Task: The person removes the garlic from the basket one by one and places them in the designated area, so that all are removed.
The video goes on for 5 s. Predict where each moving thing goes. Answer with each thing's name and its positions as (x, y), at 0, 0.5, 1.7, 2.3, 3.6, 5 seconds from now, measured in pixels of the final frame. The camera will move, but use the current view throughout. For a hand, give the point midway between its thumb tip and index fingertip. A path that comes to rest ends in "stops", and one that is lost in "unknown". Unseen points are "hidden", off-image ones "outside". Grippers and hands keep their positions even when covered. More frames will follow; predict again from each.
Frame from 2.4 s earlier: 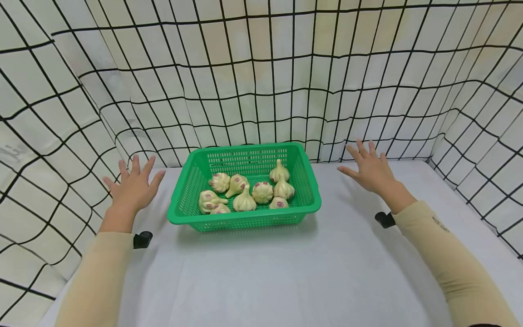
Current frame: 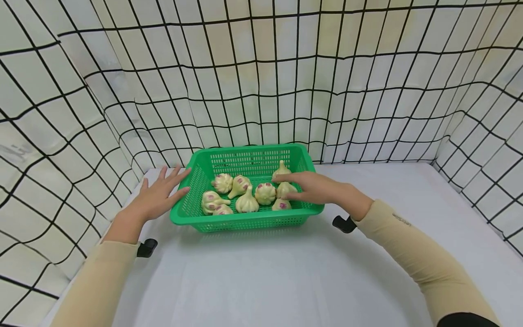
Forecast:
white garlic bulb with purple spots: (281, 205) (281, 205) (280, 205) (280, 199) (308, 168) (350, 163)
right hand: (268, 189) (268, 199) (266, 207) (267, 199) (296, 170) (341, 163)

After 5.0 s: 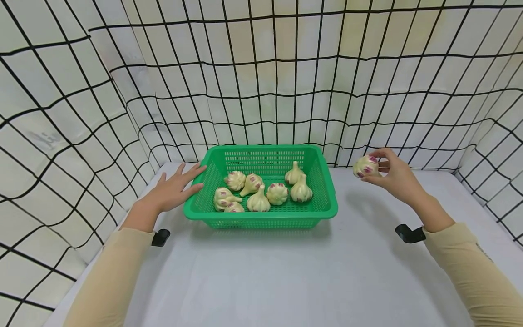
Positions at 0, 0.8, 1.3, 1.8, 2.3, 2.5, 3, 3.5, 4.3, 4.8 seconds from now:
white garlic bulb with purple spots: (366, 167) (383, 170) (394, 174) (404, 178) (412, 181) (415, 183) (414, 187) stops
right hand: (356, 167) (365, 167) (376, 170) (387, 174) (395, 178) (399, 179) (401, 182) (402, 180) (404, 180) (400, 184)

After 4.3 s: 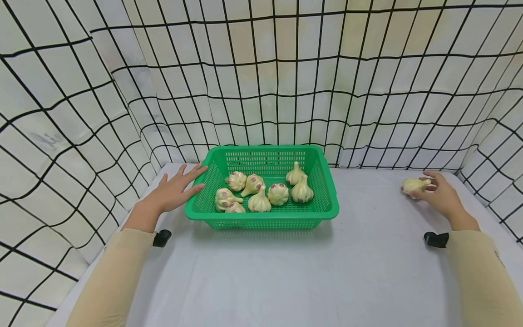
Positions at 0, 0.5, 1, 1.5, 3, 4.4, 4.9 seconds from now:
right hand: (405, 180) (402, 184) (402, 186) (403, 185) (423, 181) (360, 163) (328, 162)

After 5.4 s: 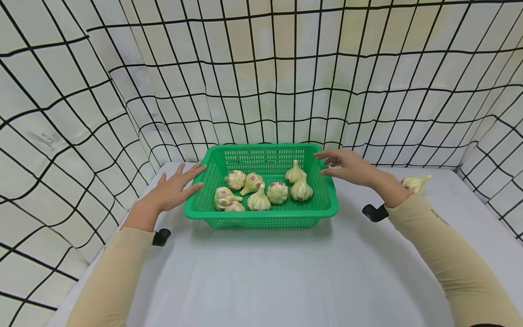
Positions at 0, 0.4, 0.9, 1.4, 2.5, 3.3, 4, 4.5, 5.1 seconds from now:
white garlic bulb with purple spots: (302, 190) (302, 190) (302, 190) (302, 190) (301, 191) (299, 188) (302, 182) (315, 174) (336, 169)
right hand: (308, 164) (298, 170) (290, 176) (287, 184) (289, 192) (288, 189) (292, 183) (305, 176) (326, 172)

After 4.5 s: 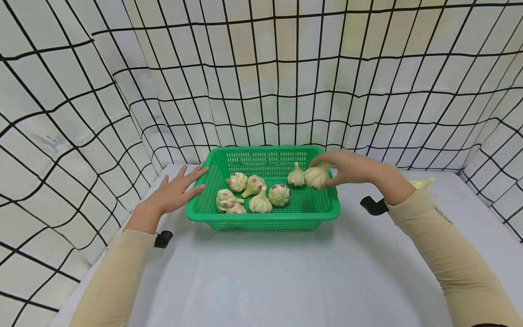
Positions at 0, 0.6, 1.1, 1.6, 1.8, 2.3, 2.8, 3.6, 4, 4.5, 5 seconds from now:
white garlic bulb with purple spots: (317, 176) (337, 171) (354, 169) (369, 168) (377, 168) (395, 168) (415, 167) (444, 166) (458, 172) (461, 183) (451, 190)
right hand: (306, 178) (327, 174) (343, 170) (358, 170) (366, 169) (383, 170) (401, 167) (431, 165) (448, 171) (452, 181) (443, 184)

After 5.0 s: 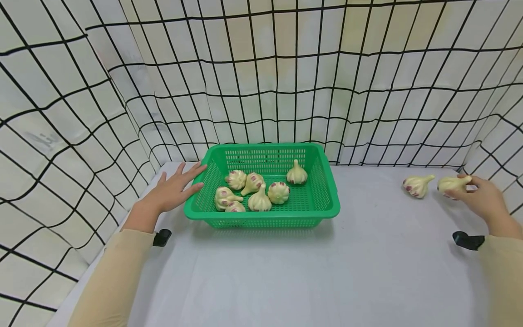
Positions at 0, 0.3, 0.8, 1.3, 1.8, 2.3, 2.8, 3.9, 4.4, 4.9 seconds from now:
white garlic bulb with purple spots: (452, 187) (446, 188) stops
right hand: (444, 181) (439, 182) (434, 184) (433, 186) (437, 187) (452, 191) (453, 183) (389, 156) (362, 153) (333, 155)

